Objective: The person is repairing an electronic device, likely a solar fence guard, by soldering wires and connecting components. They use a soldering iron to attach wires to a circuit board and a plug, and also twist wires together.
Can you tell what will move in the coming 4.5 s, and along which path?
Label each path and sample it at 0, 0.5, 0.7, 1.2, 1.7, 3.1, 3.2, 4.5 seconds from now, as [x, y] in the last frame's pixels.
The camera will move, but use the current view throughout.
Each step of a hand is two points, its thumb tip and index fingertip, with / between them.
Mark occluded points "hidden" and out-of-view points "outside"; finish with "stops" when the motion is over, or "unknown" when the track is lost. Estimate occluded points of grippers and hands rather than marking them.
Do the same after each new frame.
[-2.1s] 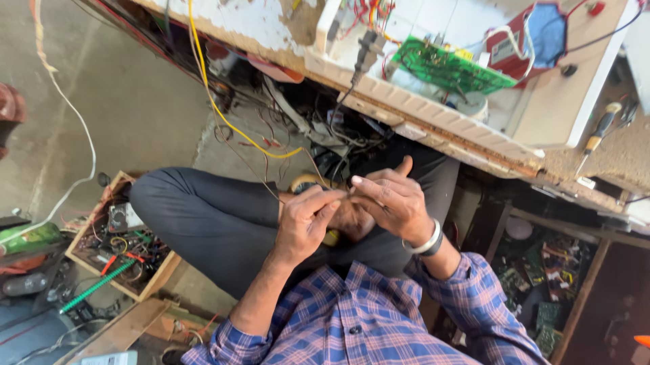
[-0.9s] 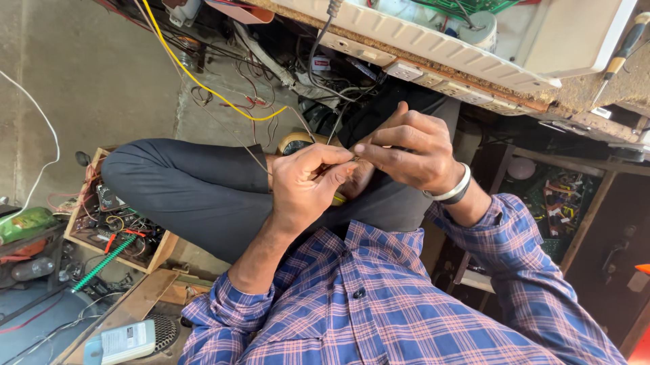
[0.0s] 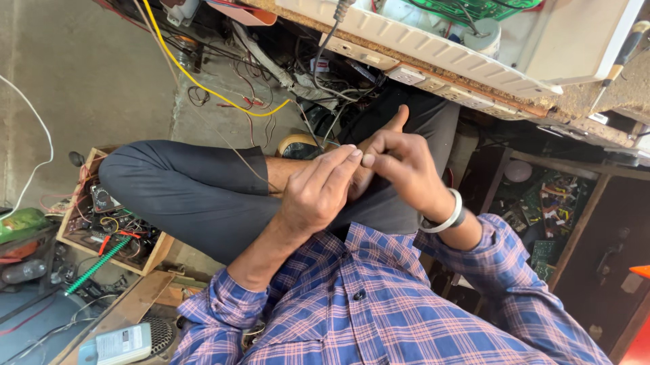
yellow and brown wire leads: [203, 87] [199, 89] [203, 85] [184, 90] [170, 57] [236, 72] [234, 58] [221, 49]
thin black wire with blue tip: [331, 132] [326, 133] [328, 149] [263, 163] [237, 160] [291, 153] [292, 153] [290, 135]
black power plug with cord: hidden hidden hidden hidden hidden [520, 132] [528, 128] [425, 82]
left hand: [352, 161]/[354, 148] [340, 167]/[347, 155] [340, 179]/[345, 168] [278, 202]/[270, 199] [233, 200]/[226, 195] [274, 158]/[268, 150] [277, 157]/[271, 149] [277, 151]/[273, 145]
right hand: [369, 160]/[370, 167] [366, 165]/[366, 157] [358, 161]/[357, 176] [285, 82]/[280, 72] [215, 49]/[233, 65] [523, 139]/[514, 125] [522, 136]/[515, 118] [423, 91]/[401, 103]

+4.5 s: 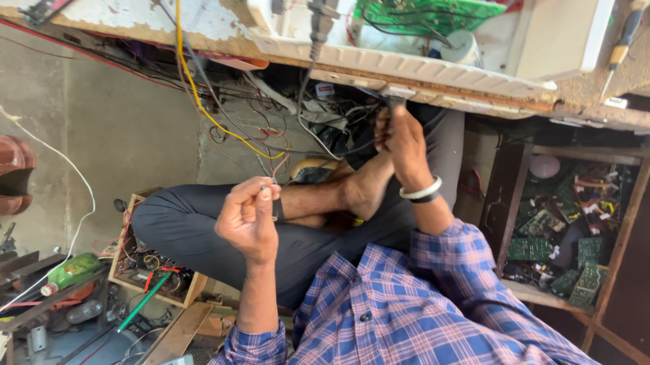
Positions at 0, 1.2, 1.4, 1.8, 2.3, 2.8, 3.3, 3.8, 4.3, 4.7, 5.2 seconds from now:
yellow and brown wire leads: [203, 109] [240, 94] [238, 96] [194, 99] [170, 110] [182, 94] [196, 109] [167, 134] [193, 152] [211, 154] [232, 140]
thin black wire with blue tip: [276, 172] [259, 174] [255, 171] [237, 160] [242, 160] [231, 155] [227, 163] [224, 159] [255, 214] [279, 214] [297, 205]
black power plug with cord: [396, 103] hidden hidden hidden [353, 115] stops
left hand: [267, 189]/[262, 184] [246, 195]/[244, 191] [242, 193]/[241, 188] [227, 180]/[227, 176] [235, 176]/[234, 170] [229, 173]/[230, 167] [227, 182]/[225, 176] [224, 181]/[222, 173] [230, 224]/[232, 220] [216, 200]/[211, 199] [245, 170]/[246, 167]
right hand: [401, 107]/[384, 121] [406, 165]/[411, 164] [406, 164]/[413, 166] [408, 161]/[419, 166] [292, 221]/[311, 198] [237, 122]/[262, 105] [240, 106]/[263, 94] [247, 184]/[239, 168] [262, 237]/[261, 227] [295, 226]/[301, 226] [327, 211]/[328, 211]

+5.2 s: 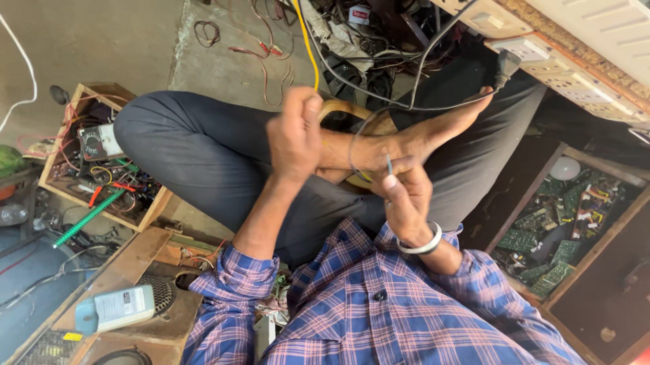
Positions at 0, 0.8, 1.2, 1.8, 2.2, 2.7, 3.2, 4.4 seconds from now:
yellow and brown wire leads: [310, 51] [324, 43] [323, 45] [320, 41] [319, 39] [317, 34] [319, 27] [315, 3]
thin black wire with blue tip: [355, 162] [354, 146] [355, 148] [367, 164] [367, 164] [368, 154] [368, 156] [371, 133]
left hand: [315, 98]/[313, 95] [334, 118]/[339, 115] [334, 118]/[340, 116] [339, 110]/[356, 107] [327, 98]/[343, 103] [363, 125]/[372, 108] [367, 126]/[375, 120] [351, 133]/[352, 152]
right hand: [393, 180]/[392, 180] [370, 155]/[376, 157] [371, 155]/[378, 159] [409, 162]/[408, 165] [415, 177]/[416, 179] [396, 143]/[396, 149] [382, 145]/[387, 153] [374, 151]/[380, 149]

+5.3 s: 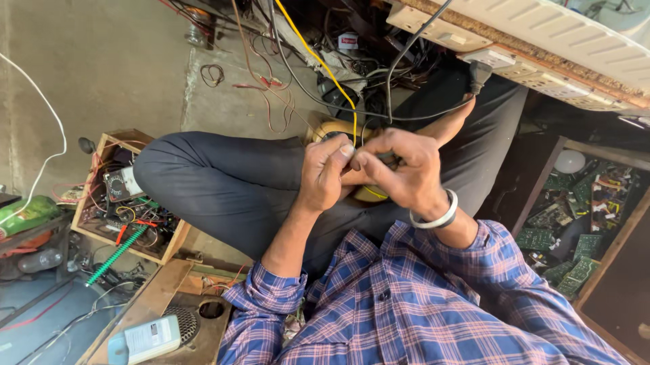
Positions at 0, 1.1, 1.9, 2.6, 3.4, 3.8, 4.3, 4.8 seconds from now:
yellow and brown wire leads: [320, 61] [274, 19] [316, 68] [294, 32] [325, 25] [349, 45] [356, 59] [350, 60]
thin black wire with blue tip: [362, 142] [360, 181] [350, 158] [358, 150] [322, 141] [348, 116] stops
left hand: [346, 146]/[349, 166] [353, 146]/[357, 160] [331, 134]/[339, 148] [332, 137]/[342, 153] [317, 136]/[331, 155] [309, 143]/[324, 159] stops
right hand: [359, 159]/[366, 154] [363, 157]/[350, 168] [356, 168]/[357, 161] [343, 176]/[344, 163] [312, 158]/[312, 144] [310, 164]/[311, 150] [307, 164]/[309, 149] [312, 165]/[315, 154]

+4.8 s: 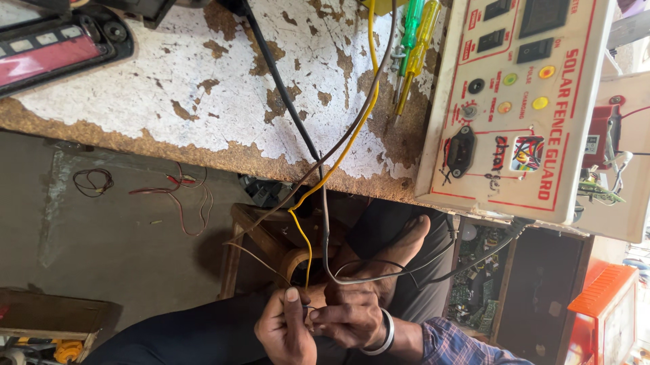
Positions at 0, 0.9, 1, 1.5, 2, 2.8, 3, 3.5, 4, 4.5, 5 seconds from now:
yellow and brown wire leads: [320, 184] [319, 189] [318, 185] [198, 172] [264, 182] [256, 182] [258, 184] [255, 184] [252, 183] [251, 182] [252, 190]
thin black wire with blue tip: [343, 267] [344, 271] [342, 274] [348, 281] [370, 292] [362, 288] [363, 288] [364, 289] [364, 291] [363, 288] [359, 295]
left hand: [289, 289]/[307, 304] [288, 293]/[305, 306] [290, 291]/[305, 305] [298, 291]/[305, 294] [323, 294]/[315, 292] [314, 295]/[307, 294] [316, 296]/[308, 296] stops
right hand: [314, 327]/[317, 315] [310, 336]/[312, 325] [314, 331]/[318, 323] [335, 323]/[338, 320] [350, 356]/[365, 337] [346, 337]/[352, 324] [348, 336]/[352, 324] [347, 340]/[353, 324] [347, 347]/[355, 328] [344, 349]/[355, 330] [348, 342]/[354, 329]

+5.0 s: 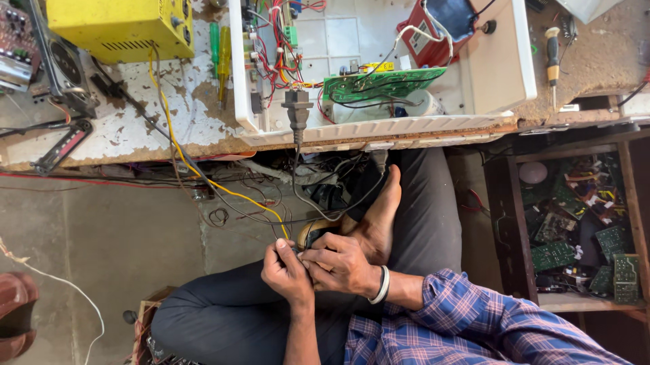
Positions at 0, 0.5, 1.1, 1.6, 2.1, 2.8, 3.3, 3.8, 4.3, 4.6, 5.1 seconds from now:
right hand: [309, 267]/[303, 253] [306, 285]/[296, 255] [300, 284]/[292, 256] [297, 278]/[291, 254] [298, 286]/[290, 255] [298, 274]/[291, 252] [299, 269]/[291, 253] [300, 272]/[295, 251] [300, 268]/[291, 254] [303, 276]/[297, 248] [306, 265]/[301, 246]

